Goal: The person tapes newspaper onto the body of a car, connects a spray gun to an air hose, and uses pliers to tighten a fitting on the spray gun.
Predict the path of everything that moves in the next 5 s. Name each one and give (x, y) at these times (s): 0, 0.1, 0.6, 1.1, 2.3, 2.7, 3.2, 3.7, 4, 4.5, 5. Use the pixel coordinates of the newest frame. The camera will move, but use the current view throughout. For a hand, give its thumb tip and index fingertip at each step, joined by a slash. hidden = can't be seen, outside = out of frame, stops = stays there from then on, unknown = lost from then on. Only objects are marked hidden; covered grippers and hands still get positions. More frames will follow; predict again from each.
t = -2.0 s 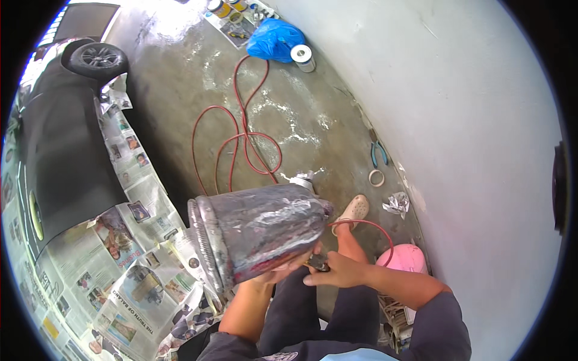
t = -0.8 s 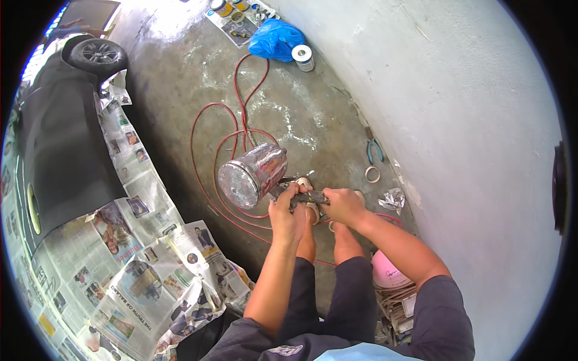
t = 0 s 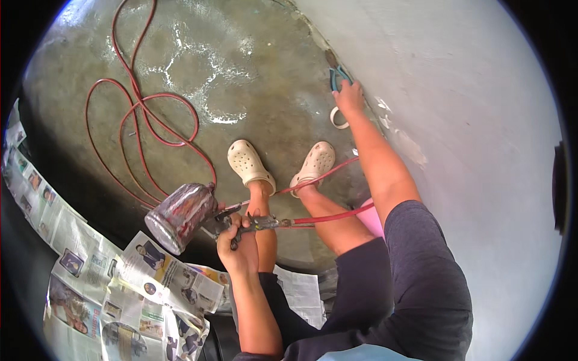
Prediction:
metal spray gun with paint cup: (203, 219) (197, 216) (157, 284) hidden hidden hidden hidden hidden hidden hidden hidden
blue-handled pliers: (338, 72) (334, 70) (367, 115) hidden hidden hidden hidden hidden hidden hidden hidden
red air hose: (143, 106) (143, 106) (143, 106) (143, 106) (143, 106) (143, 106) (143, 106) (143, 106) (143, 106) (128, 120) (66, 89)
left hand: (232, 230)/(224, 204) (231, 230)/(221, 203) (217, 257)/(206, 231) unknown
right hand: (333, 92)/(343, 84) (330, 90)/(341, 81) (355, 133)/(349, 133) unknown

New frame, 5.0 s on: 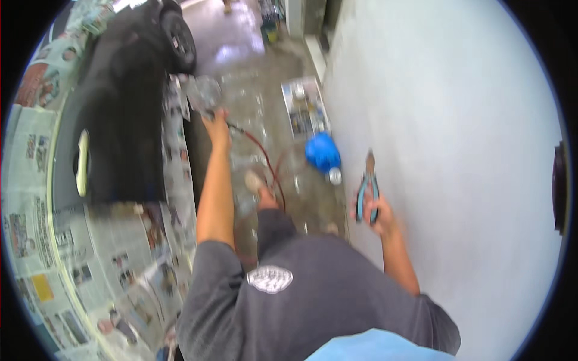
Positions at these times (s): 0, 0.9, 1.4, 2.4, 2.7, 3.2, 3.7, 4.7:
metal spray gun with paint cup: (207, 99) (198, 31) (209, 11) outside outside outside stops
blue-handled pliers: (368, 184) (321, 138) (283, 47) (249, 26) (241, 23) (241, 20) (248, 22) (244, 17)
red air hose: (270, 167) (244, 104) (247, 74) (254, 38) (255, 48) (268, 47) stops
left hand: (223, 115)/(212, 110) (209, 44)/(205, 45) (216, 32)/(213, 34) (241, 13)/(238, 13) (243, 11)/(240, 14) (232, 23)/(232, 25) (246, 18)/(249, 26) (239, 19)/(241, 23)
right hand: (370, 214)/(360, 192) (317, 143)/(320, 140) (279, 50)/(282, 50) (243, 27)/(247, 30) (239, 23)/(236, 26) (239, 20)/(238, 22) (233, 20)/(241, 22) (248, 14)/(247, 18)

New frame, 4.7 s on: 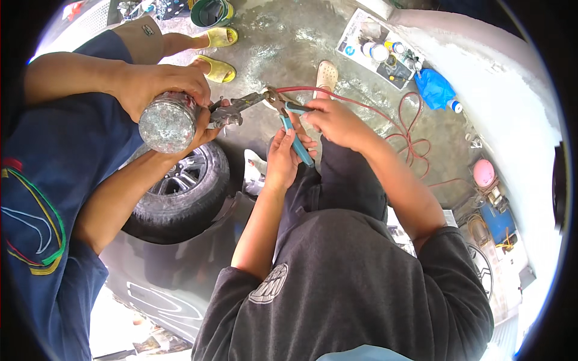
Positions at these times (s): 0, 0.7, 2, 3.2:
blue-handled pliers: (289, 116) (284, 104) (291, 100) (282, 108)
left hand: (290, 130)/(299, 127) (284, 114)/(292, 113) (308, 88)/(292, 105) (299, 119)/(280, 97)
right hand: (309, 117)/(307, 118) (293, 91)/(285, 88) (310, 115)/(294, 123) (284, 152)/(274, 133)

